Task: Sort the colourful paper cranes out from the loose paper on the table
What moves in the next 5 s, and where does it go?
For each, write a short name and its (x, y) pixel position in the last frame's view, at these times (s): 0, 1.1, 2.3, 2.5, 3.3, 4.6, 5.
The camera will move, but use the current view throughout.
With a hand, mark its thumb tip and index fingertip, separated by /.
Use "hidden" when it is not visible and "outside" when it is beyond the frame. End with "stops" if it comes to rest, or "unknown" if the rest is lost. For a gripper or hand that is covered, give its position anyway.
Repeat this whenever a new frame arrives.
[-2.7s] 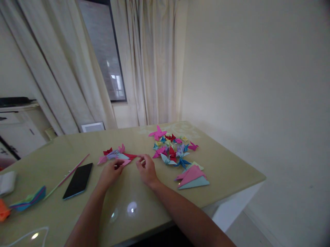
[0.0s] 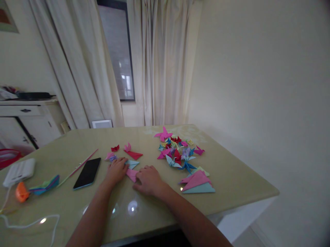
stack of folded paper planes: (198, 182) (198, 182) (201, 179) (202, 182) (205, 185) (197, 186) (185, 190)
red folded paper plane: (135, 155) (135, 155) (135, 155) (135, 155) (135, 155) (135, 155) (141, 161)
pink folded paper plane: (132, 174) (195, 186) hidden hidden hidden hidden hidden
light blue folded paper plane: (133, 164) (149, 162) (215, 180) (216, 182) (218, 183) (208, 184) (193, 188)
left hand: (126, 164)/(128, 160) (142, 162)/(140, 160) (196, 193)/(192, 182) (195, 192)/(195, 183) (192, 190)/(196, 184) (165, 173)/(164, 177) (135, 163)/(139, 160)
right hand: (132, 188)/(137, 181) (202, 176)/(198, 180) (200, 184)/(205, 169) (200, 186)/(203, 169) (202, 190)/(203, 175) (201, 184)/(197, 180) (190, 188)/(187, 178)

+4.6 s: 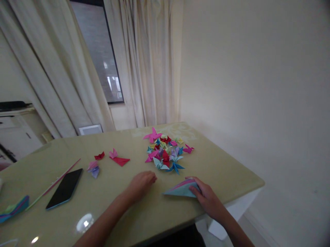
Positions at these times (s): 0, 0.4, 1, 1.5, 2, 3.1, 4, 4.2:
stack of folded paper planes: (185, 188) (172, 193) (167, 189) (170, 187) (167, 192) (168, 191) (170, 197) (177, 196)
red folded paper plane: (121, 161) (128, 166) (125, 164) (171, 200) (168, 197) (169, 193) (172, 195) (179, 194)
light blue folded paper plane: (184, 191) (172, 197) (169, 191) (173, 187) hidden hidden hidden hidden
lavender folded origami piece: (94, 172) (94, 172) (94, 172) (94, 172) (94, 172) (94, 172) (123, 161) (139, 170)
left hand: (153, 177)/(152, 181) (122, 169)/(127, 165) (127, 166)/(125, 169) (168, 194)/(164, 190) (168, 197)/(164, 190) (151, 183)/(149, 181) (125, 162)/(125, 158) (137, 172)/(138, 166)
right hand: (189, 186)/(185, 181) (178, 190)/(175, 180) (174, 185)/(173, 179) (172, 184)/(173, 186) (170, 190)/(166, 193) (176, 188)/(176, 190) (174, 185)/(173, 176) (148, 177)/(147, 164)

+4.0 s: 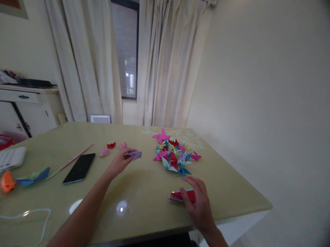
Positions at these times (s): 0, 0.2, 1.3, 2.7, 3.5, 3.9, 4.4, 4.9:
stack of folded paper planes: (184, 197) (191, 197) stops
red folded paper plane: (185, 196) (192, 196) (192, 196) (192, 196) (192, 196) (192, 196) (192, 196) hidden
lavender folded origami piece: (135, 155) (150, 166) (195, 168) stops
pink origami flower: (124, 146) (124, 146) (128, 148) (201, 160) (200, 167) stops
small pink origami piece: (105, 153) (105, 153) (105, 153) hidden (159, 163) (179, 148) stops
small red origami boat: (111, 145) (111, 145) (111, 145) (111, 145) (111, 145) (111, 145) (114, 145) (158, 141)
left hand: (136, 156)/(136, 153) (149, 168)/(148, 162) (129, 147)/(127, 147) (115, 155)/(114, 151) (156, 170)/(161, 164) (146, 157)/(147, 148) (117, 146)/(113, 143) (162, 143)/(161, 142)
right hand: (183, 187)/(183, 178) (160, 174)/(161, 162) (202, 163)/(202, 163) (203, 156)/(203, 156) (158, 164)/(158, 164) (178, 147)/(178, 149) (195, 143)/(195, 144) (200, 146)/(200, 148)

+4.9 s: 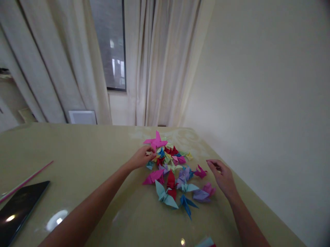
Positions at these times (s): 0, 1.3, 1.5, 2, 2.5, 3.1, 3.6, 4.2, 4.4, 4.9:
small pink origami piece: (179, 159) (179, 159) (179, 159) (179, 159) (179, 159) (179, 159) (177, 162) (173, 164) (175, 166) (174, 167)
magenta paper crane: (154, 178) (155, 190) (154, 197) stops
red paper crane: (171, 185) (171, 185) (171, 185) (171, 190) (173, 192) stops
lavender paper crane: (183, 177) (183, 177) (183, 177) (184, 177) (183, 195) stops
pale green paper crane: (174, 168) (174, 168) (174, 168) (179, 168) (185, 179) (177, 177) stops
bunch of small colourful origami boats: (167, 156) (167, 156) (167, 156) (167, 156) (167, 156) (171, 155) (172, 159) (171, 161) (173, 161) (175, 162)
left hand: (156, 155)/(155, 153) (161, 187)/(161, 185) (165, 173)/(167, 175) (174, 177)/(180, 179) (169, 176)/(182, 179) (166, 161)/(167, 150) (170, 161)/(170, 150) (171, 171)/(173, 154) (172, 170)/(174, 157) (173, 173)/(176, 158)
right hand: (208, 162)/(206, 162) (189, 164)/(189, 160) (188, 165)/(186, 163) (188, 163)/(183, 166) (187, 168)/(180, 170) (180, 157)/(180, 150) (175, 169)/(173, 148) (174, 173)/(168, 148) (180, 170)/(175, 146) (185, 169)/(179, 150)

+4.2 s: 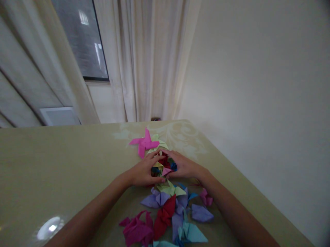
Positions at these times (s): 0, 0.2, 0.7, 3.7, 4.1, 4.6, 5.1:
bunch of small colourful origami boats: (164, 165) (166, 165) (169, 165) (158, 169) stops
left hand: (164, 180)/(166, 157) (165, 180)/(167, 161) (166, 182)/(170, 161) outside outside/(85, 197) (85, 234)/(91, 230) (86, 237)/(87, 241)
right hand: (167, 181)/(160, 150) (175, 177)/(168, 146) (182, 174)/(173, 150) outside outside/(104, 205) outside/(90, 229) (85, 246)/outside

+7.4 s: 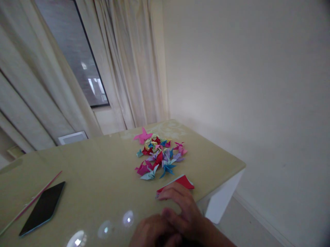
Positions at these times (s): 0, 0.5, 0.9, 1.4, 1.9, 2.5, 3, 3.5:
stack of folded paper planes: (178, 185) (179, 187) (177, 185) (177, 182) (180, 177) (175, 177) (170, 180) (167, 164)
red folded paper plane: (181, 183) (180, 188) (177, 185) (177, 180) (179, 173) (170, 167) (165, 172) (155, 157)
left hand: (170, 227)/(172, 230) (167, 194)/(173, 184) (165, 190)/(170, 188) (165, 191)/(168, 189) (173, 192)/(176, 187) (172, 182)/(175, 180) (171, 187)/(172, 181) (157, 171)/(161, 168)
right hand: (162, 213)/(157, 201) (177, 192)/(177, 186) (176, 185)/(177, 184) (177, 183)/(178, 172) (181, 177)/(181, 172) (180, 178)/(183, 172) (173, 182)/(175, 182) (175, 167)/(175, 169)

